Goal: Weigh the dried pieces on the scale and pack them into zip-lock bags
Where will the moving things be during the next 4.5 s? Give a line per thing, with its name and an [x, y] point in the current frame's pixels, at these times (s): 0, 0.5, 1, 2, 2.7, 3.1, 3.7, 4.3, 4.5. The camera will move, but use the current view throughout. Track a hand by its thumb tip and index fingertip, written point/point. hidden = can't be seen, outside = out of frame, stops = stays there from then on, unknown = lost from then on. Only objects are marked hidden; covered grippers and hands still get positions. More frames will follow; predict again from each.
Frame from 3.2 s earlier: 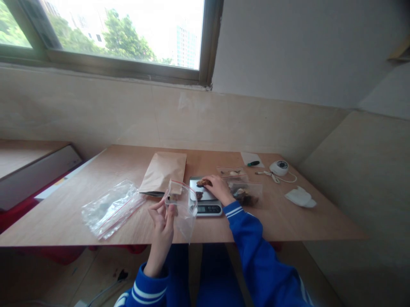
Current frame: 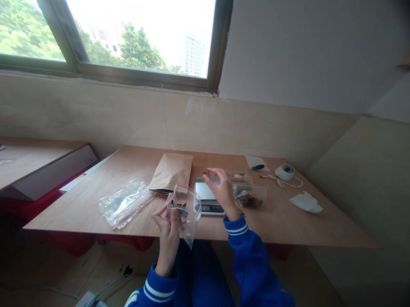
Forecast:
clear zip-lock bag with red seal: hidden [189, 211] [206, 206] [202, 220] [203, 217] [206, 219] [207, 221] [198, 218] [197, 222]
small brown dried piece: [206, 173] [240, 213] stops
right hand: [204, 177]/[205, 172] [198, 212]/[206, 193] [225, 209]/[222, 206] [230, 208]/[221, 206] [231, 209]/[222, 206] [233, 210]/[227, 206] [234, 211]/[231, 210] [222, 210]/[217, 206] [218, 212]/[214, 213]

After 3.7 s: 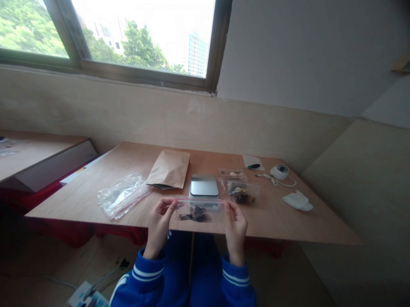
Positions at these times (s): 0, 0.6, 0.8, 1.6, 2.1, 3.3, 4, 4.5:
clear zip-lock bag with red seal: [199, 212] [191, 210] [189, 213] [193, 212] [192, 215] [194, 215] [194, 216] [195, 218]
left hand: [177, 201]/[175, 203] [166, 199]/[168, 199] [169, 203]/[170, 203] [176, 204]/[175, 204] [176, 204]/[177, 203] [179, 206]/[178, 207] [183, 208]/[183, 209] [186, 212]/[187, 211]
right hand: [225, 204]/[223, 204] [213, 203]/[209, 200] [209, 205]/[206, 206] [214, 205]/[212, 205] [206, 205]/[206, 202] [211, 206]/[209, 205] [205, 210]/[204, 213] [207, 209]/[203, 211]

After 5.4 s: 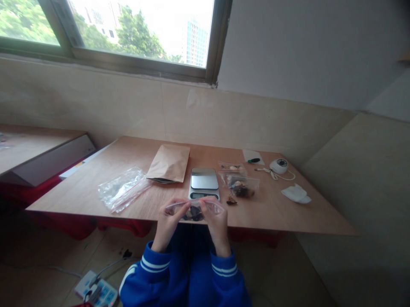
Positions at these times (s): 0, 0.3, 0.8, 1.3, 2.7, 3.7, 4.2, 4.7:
clear zip-lock bag with red seal: [194, 211] [195, 211] [193, 211] [194, 209] [237, 177] stops
brown kraft paper pouch: [169, 164] [169, 164] [169, 164] [169, 164] [169, 164] [180, 162] [177, 165] [181, 165]
left hand: [189, 204]/[189, 204] [193, 207]/[193, 205] [192, 205]/[193, 204] [182, 196]/[192, 201] [167, 195]/[171, 195] [175, 161]/[176, 161] [177, 167]/[178, 167] [175, 164]/[176, 163]
right hand: [201, 201]/[200, 202] [199, 204]/[202, 196] [196, 203]/[201, 202] [203, 199]/[205, 195] [229, 191]/[229, 186] [180, 179]/[170, 171] unknown

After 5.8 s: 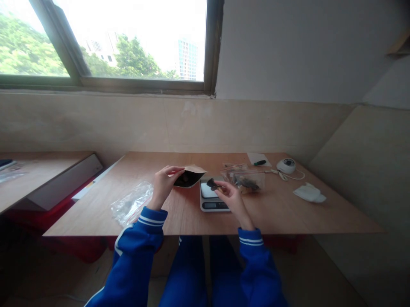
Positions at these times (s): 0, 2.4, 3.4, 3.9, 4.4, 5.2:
left hand: [184, 171]/[184, 170] [189, 178]/[189, 176] [179, 173]/[179, 171] [183, 172]/[183, 171] [187, 173]/[187, 172] [183, 174]/[183, 172]

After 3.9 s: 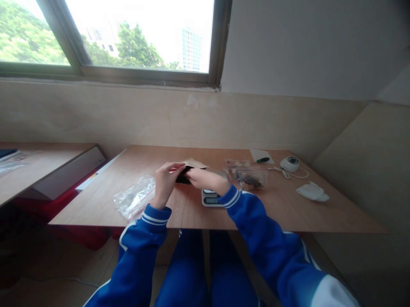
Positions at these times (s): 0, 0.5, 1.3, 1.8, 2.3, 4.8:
brown kraft paper pouch: [190, 168] [192, 168] [191, 171] [181, 170] [181, 169] [184, 174]
pale dried mushroom piece: hidden hidden [213, 174] [220, 185] stops
left hand: [185, 166]/[185, 165] [189, 168]/[189, 167] [185, 168]/[185, 167] [178, 181]/[179, 179] stops
right hand: [188, 179]/[183, 182] [182, 178]/[178, 176] [217, 183]/[212, 180] [221, 172]/[223, 172] [230, 168]/[227, 171] [185, 193]/[176, 191]

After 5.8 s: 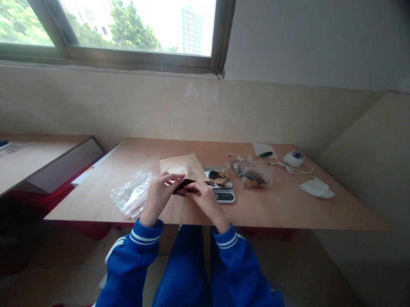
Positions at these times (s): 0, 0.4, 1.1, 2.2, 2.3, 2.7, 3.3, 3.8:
clear zip-lock bag with red seal: hidden hidden hidden hidden hidden [134, 186] [134, 186] [214, 178]
small tan dried piece: hidden hidden [193, 186] [208, 169] [208, 170] [209, 169] [209, 169] hidden
left hand: [183, 179]/[183, 177] [183, 178]/[184, 175] [184, 177]/[185, 174] [169, 184]/[172, 181] [168, 184]/[171, 181] [147, 193]/[147, 188] [138, 183]/[136, 178] [214, 205]/[221, 190]
right hand: [188, 192]/[184, 190] [188, 191]/[187, 187] [192, 184]/[189, 180] [210, 166]/[210, 166] [212, 166]/[211, 165] [229, 162]/[226, 162] [250, 192]/[244, 191] [218, 195]/[212, 189]

